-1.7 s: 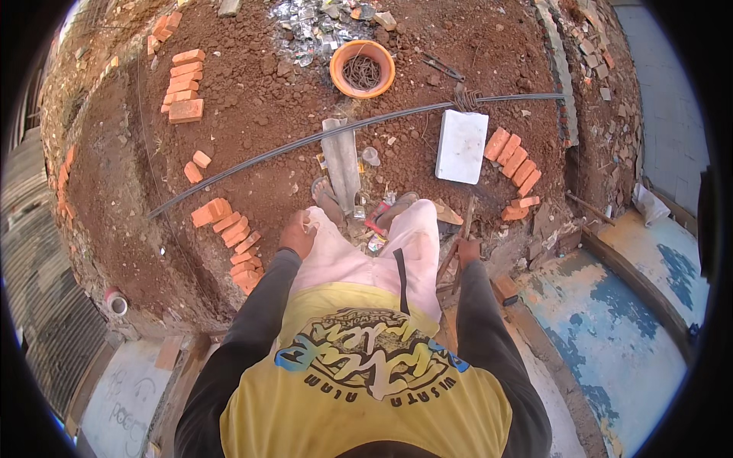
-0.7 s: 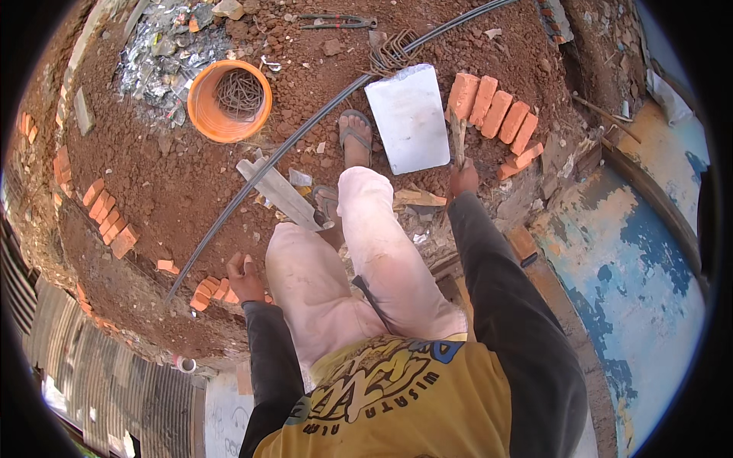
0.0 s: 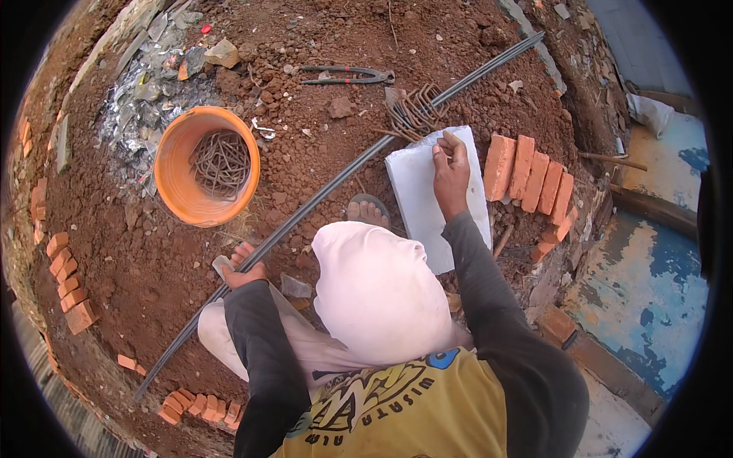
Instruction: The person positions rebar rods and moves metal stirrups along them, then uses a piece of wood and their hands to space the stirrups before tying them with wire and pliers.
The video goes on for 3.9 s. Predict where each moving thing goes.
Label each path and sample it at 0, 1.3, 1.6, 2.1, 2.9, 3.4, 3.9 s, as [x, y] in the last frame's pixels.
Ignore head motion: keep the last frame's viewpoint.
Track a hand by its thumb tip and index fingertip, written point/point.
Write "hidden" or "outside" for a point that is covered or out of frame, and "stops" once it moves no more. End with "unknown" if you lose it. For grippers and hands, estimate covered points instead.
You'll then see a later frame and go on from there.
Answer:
bundle of long steel rebar rods: [321, 195] [257, 130] [258, 134] [272, 130] [272, 116] [299, 145] [277, 133]
bunch of rusty metal stirrups: [415, 112] [394, 65] [395, 73] [402, 66] [397, 46] [422, 68] [417, 66]
white rectangular block: [433, 197] [432, 187] [430, 183] [433, 186] [444, 45] [429, 25] [418, 18]
flat weathered piece of wood: hidden [500, 270] [509, 259] [529, 234] stops
left hand: [221, 266]/[229, 254] [189, 244]/[187, 251] [191, 244]/[189, 247] [187, 244]/[192, 252] [173, 257]/[182, 268] [194, 257]/[202, 268] [192, 243]/[196, 261]
right hand: [438, 149]/[444, 135] [484, 246]/[501, 242] [468, 221]/[478, 215] [461, 211]/[462, 199] [455, 61]/[455, 71] [445, 51]/[444, 58] [517, 162]/[535, 156]

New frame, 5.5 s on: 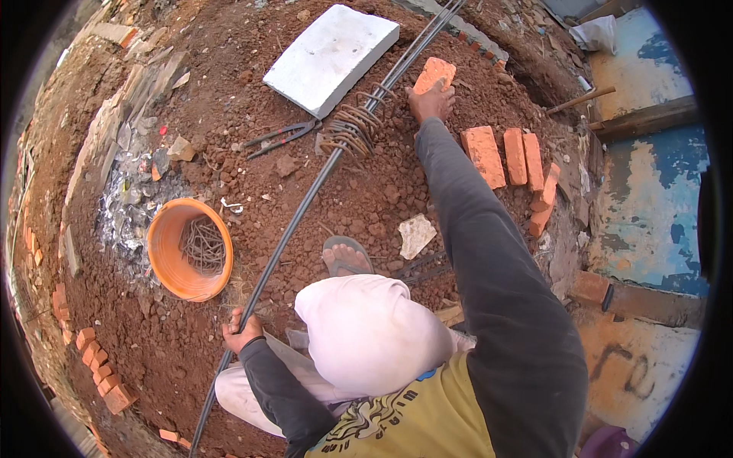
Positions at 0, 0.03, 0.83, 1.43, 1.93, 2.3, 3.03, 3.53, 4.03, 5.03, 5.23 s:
bundle of long steel rebar rods: [300, 212] [299, 212] [292, 225] [295, 217] [295, 221] [279, 214] [275, 186] [287, 186] [288, 206] [292, 205] [287, 202]
bunch of rusty metal stirrups: [353, 128] [353, 126] [357, 122] [355, 117] [359, 120] [347, 106] [327, 95] [337, 105] [348, 107] [347, 122] [344, 118]
red clay brick: [434, 78] [435, 79] [415, 97] [415, 97] [415, 97] [415, 97] hidden hidden hidden hidden hidden
red clay brick: [452, 163] [452, 163] [439, 149] [446, 81] [433, 76] [433, 76] [433, 76] [433, 76] [430, 82] [437, 87] [437, 87]
red clay brick: [483, 157] [483, 157] [483, 157] [483, 157] [478, 154] [464, 120] [368, 38] [375, 30] [371, 35] stops
left hand: [223, 324]/[229, 332] [223, 323]/[228, 331] [216, 327]/[225, 335] [215, 327]/[225, 336] [218, 326]/[226, 336] [204, 331]/[215, 342] [191, 332]/[204, 343] [200, 322]/[212, 332] [208, 326]/[218, 336] stops
right hand: [411, 90]/[447, 82] [410, 89]/[448, 82] [427, 142]/[460, 116] [437, 69]/[474, 76] [471, 158]/[500, 143] [467, 139]/[491, 113] [396, 45]/[378, 36] [356, 55]/[369, 20] [410, 101]/[427, 73] [509, 170]/[530, 157] [498, 158]/[518, 145]

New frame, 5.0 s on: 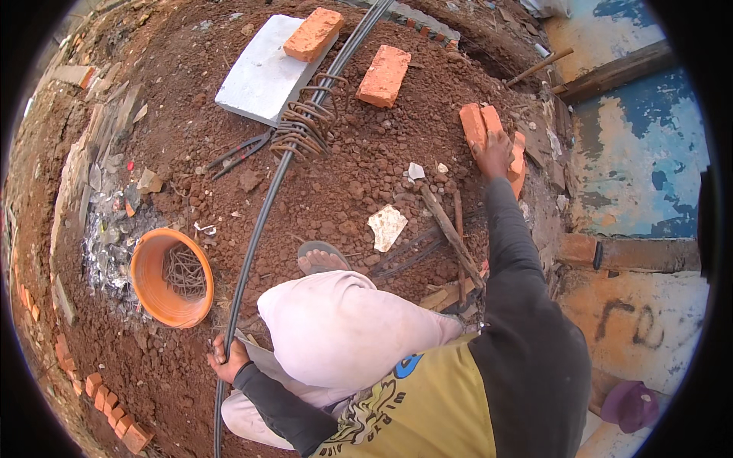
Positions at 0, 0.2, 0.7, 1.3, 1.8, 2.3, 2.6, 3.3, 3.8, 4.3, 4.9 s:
bundle of long steel rebar rods: [262, 218] [257, 215] [267, 216] [252, 235] [244, 227] [274, 202] [266, 208] [264, 193] [271, 190] [266, 188] [264, 193]
bunch of rusty metal stirrups: [302, 126] [299, 123] [303, 125] [299, 121] [294, 113] [311, 120] [301, 111] [298, 112] [305, 110] [295, 111] [293, 111]
flat weathered piece of wood: [452, 236] [452, 236] [452, 236] [452, 236] [462, 221] [411, 82] [395, 74] [384, 47] [404, 50] [395, 41] [377, 32]
red clay brick: [473, 128] [474, 126] [459, 120] [442, 117] stops
right hand: [473, 145]/[493, 129] [460, 136]/[478, 119] [466, 118]/[481, 117] [457, 124]/[468, 119] [455, 228]/[467, 212] [408, 85]/[415, 75] [399, 83]/[405, 73] [372, 47]/[381, 40] [399, 52]/[410, 47] [392, 46]/[397, 38] [368, 35]/[373, 25]

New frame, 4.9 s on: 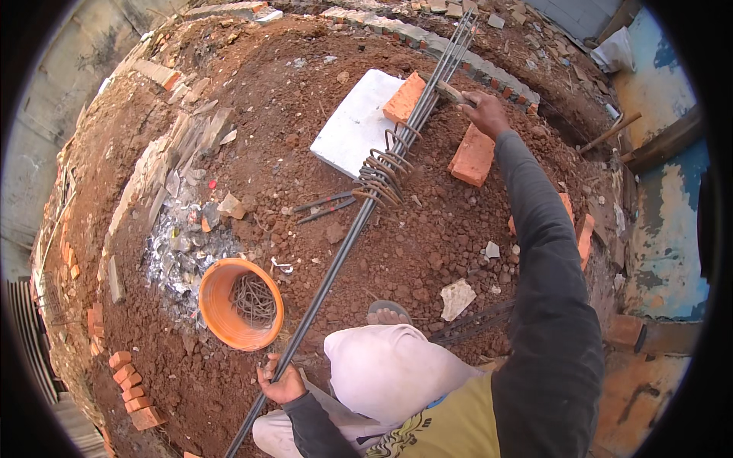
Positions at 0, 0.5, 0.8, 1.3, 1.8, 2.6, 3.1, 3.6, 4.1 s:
bundle of long steel rebar rods: [346, 246] [352, 255] [356, 258] [343, 262] [343, 259] [343, 259] [343, 259] [351, 245] [361, 245]
bunch of rusty metal stirrups: [384, 173] [392, 181] [396, 184] [385, 186] [379, 182] [392, 185] [389, 178] [385, 177] [394, 183]
flat weathered piece of wood: [470, 104] [459, 106] [460, 110] [465, 119] [467, 119] stops
left hand: [257, 367]/[264, 377] [266, 368]/[272, 373] [275, 364]/[281, 360] [280, 361]/[299, 349] [334, 182]/[330, 183] [391, 150]/[387, 142] [368, 197]/[355, 194] [350, 259]/[350, 269] [351, 255]/[354, 267]
right hand: [460, 106]/[465, 94] [454, 111]/[458, 98] [456, 113]/[459, 101] [460, 123]/[464, 105] [419, 189]/[422, 184] [423, 151]/[413, 144] [419, 181]/[426, 173] [479, 128]/[477, 113] [484, 133]/[485, 119]

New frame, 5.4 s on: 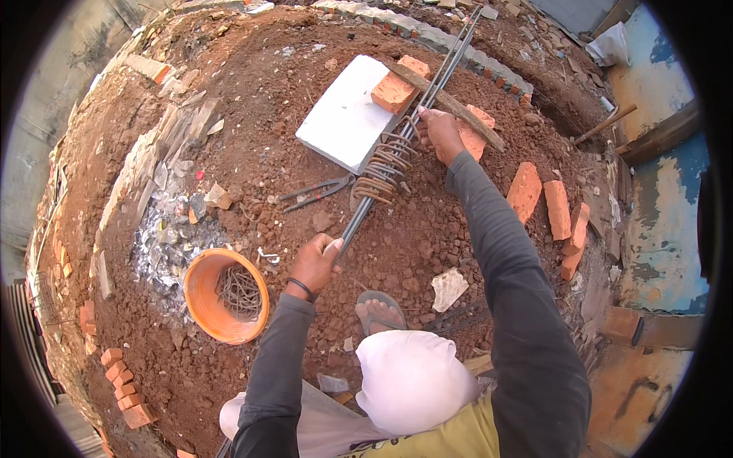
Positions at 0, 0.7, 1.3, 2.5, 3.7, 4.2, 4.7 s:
bundle of long steel rebar rods: [350, 231] [342, 266] [284, 342] [292, 353] stops
round brown wooden stick: [512, 303] [512, 303] hidden hidden [522, 305] [490, 321] [272, 371]
left hand: [340, 240]/[338, 252] [347, 248]/[340, 240] [292, 337]/[287, 329] outside outside outside outside
right hand: [423, 111]/[420, 124] [441, 111]/[438, 119] [316, 177]/[311, 169] [426, 166]/[427, 168] [527, 318]/[529, 318] [489, 333]/[498, 334] [283, 387]/[291, 383]

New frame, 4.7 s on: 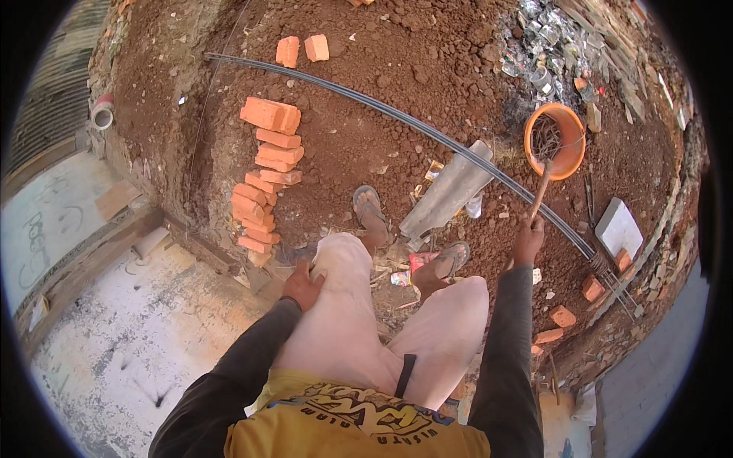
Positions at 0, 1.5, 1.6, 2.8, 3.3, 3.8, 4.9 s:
bundle of long steel rebar rods: [460, 149] [453, 152] [451, 150] [395, 99] [383, 103] [383, 102] [372, 100]
round brown wooden stick: [537, 206] [444, 88] stops
broken half brick: [316, 47] [316, 47] [316, 47] [316, 47] [322, 42] [393, 70] hidden
broken half brick: [287, 52] [287, 52] [287, 52] [287, 52] [287, 52] [287, 52] [393, 29]
left hand: [323, 275]/[312, 267] [392, 114]/[393, 122] [395, 116]/[397, 123] [323, 81]/[335, 77] [321, 99]/[334, 96] [318, 97]/[330, 93] [318, 98]/[331, 90]
right hand: [526, 212]/[525, 214] [500, 188]/[507, 174] [503, 188]/[509, 177] [424, 80]/[429, 72] [341, 44]/[333, 21] [338, 68]/[335, 61] [390, 38]/[397, 6]

